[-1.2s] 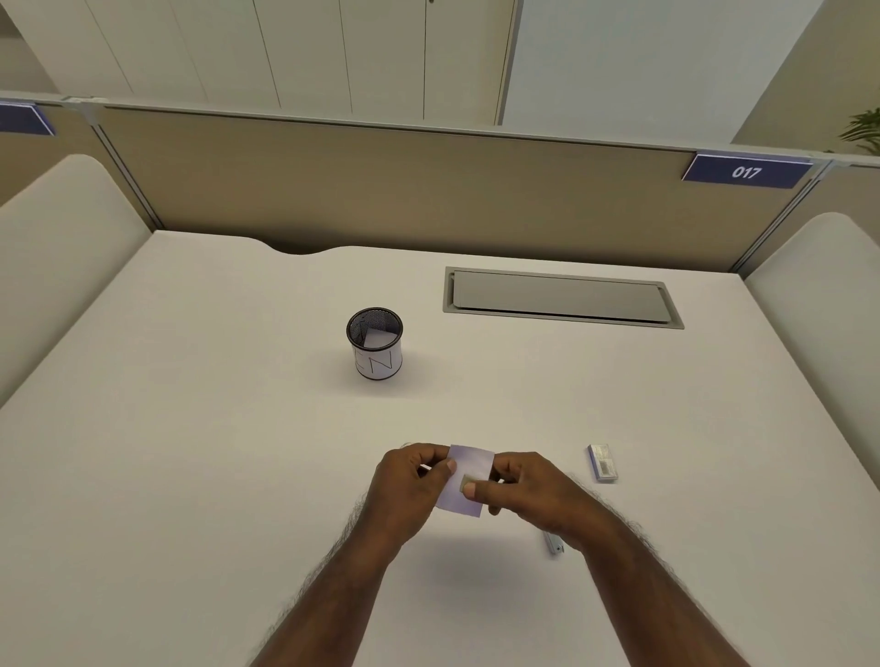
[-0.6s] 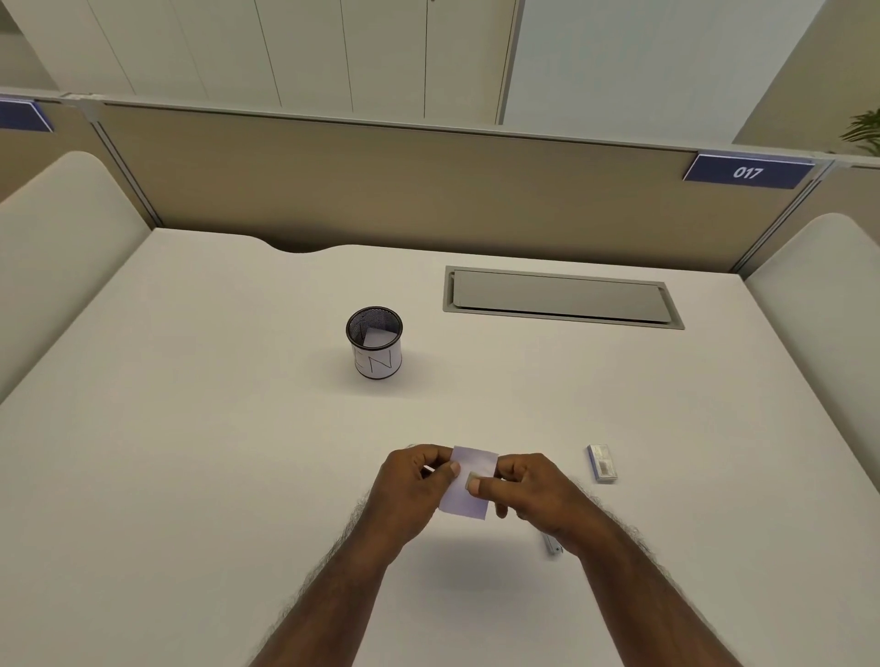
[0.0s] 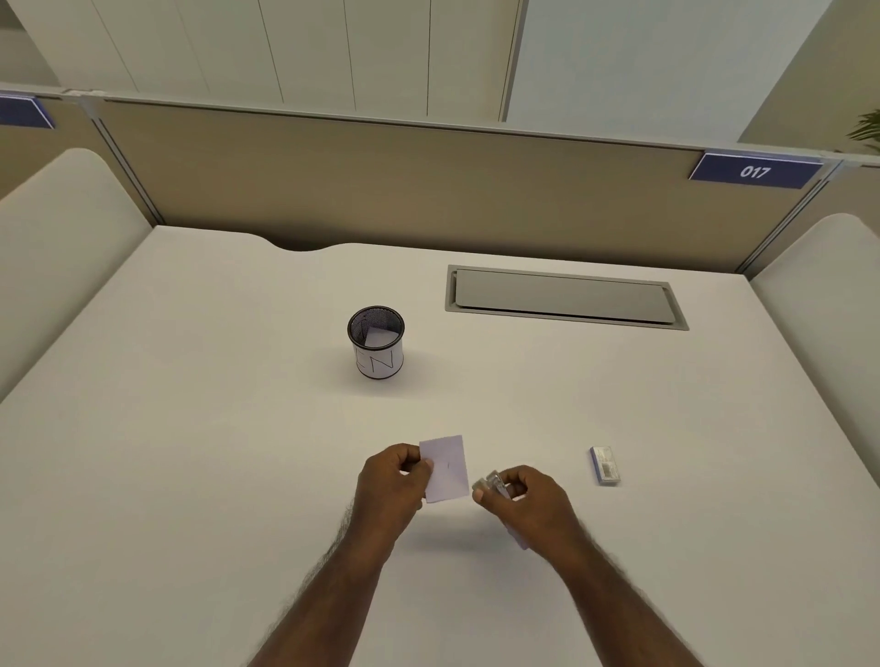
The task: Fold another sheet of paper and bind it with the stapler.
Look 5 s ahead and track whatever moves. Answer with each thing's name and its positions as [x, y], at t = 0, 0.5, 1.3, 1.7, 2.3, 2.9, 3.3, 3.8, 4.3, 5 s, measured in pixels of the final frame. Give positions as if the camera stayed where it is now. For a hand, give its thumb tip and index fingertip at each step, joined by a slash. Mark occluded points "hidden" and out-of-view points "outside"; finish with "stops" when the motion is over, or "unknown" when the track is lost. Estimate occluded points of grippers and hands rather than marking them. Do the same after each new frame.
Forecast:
folded purple paper: [445, 468] [440, 456] [487, 411] [532, 363] [594, 180] [630, 181] [626, 203] [626, 211] [617, 213] [481, 336]
silver-grey stapler: [503, 501] [477, 522] stops
left hand: [423, 463]/[431, 466] [423, 468]/[429, 467] [476, 409]/[487, 404] [516, 340]/[534, 339] [594, 202]/[615, 176] [604, 163]/[626, 138] [603, 186]/[629, 158] [604, 193]/[640, 170] [523, 209]/[505, 187] [454, 319]/[465, 314]
right hand: [475, 489]/[493, 489] [455, 509]/[489, 501] [493, 411]/[485, 401] [541, 353]/[525, 341] [561, 244]/[569, 198] [702, 145]/[641, 140] [698, 178]/[632, 168] [658, 187]/[604, 178] [650, 218]/[651, 215] [512, 337]/[518, 308]

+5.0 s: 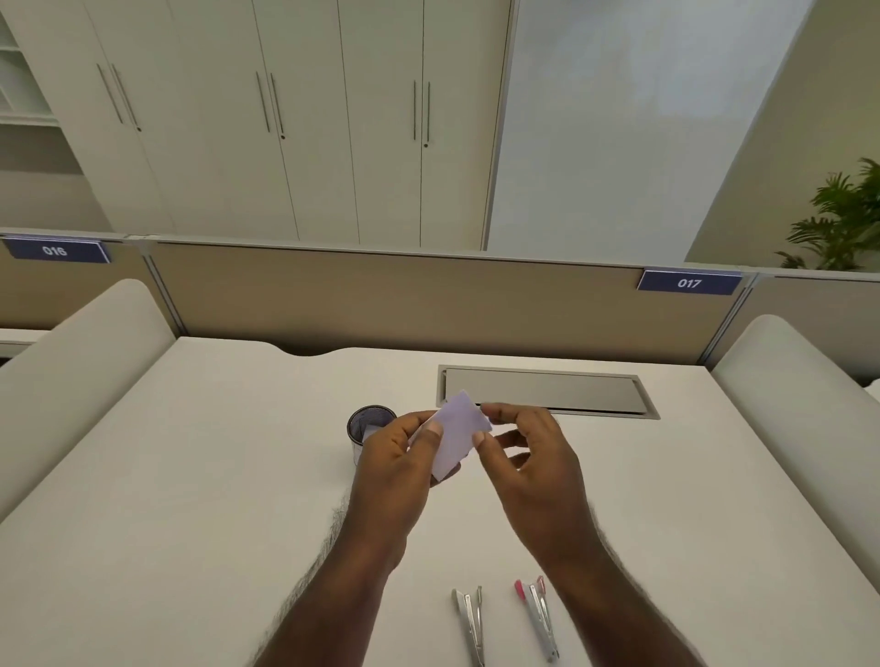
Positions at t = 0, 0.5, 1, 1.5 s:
folded purple paper: [455, 433] [449, 451] [414, 440] [367, 417]
left hand: [434, 420]/[443, 415] [412, 439]/[427, 424] [378, 500]/[367, 461] [380, 526]/[368, 494]
right hand: [479, 434]/[481, 411] [474, 439]/[469, 436] [440, 437]/[430, 430] [387, 402]/[382, 407]

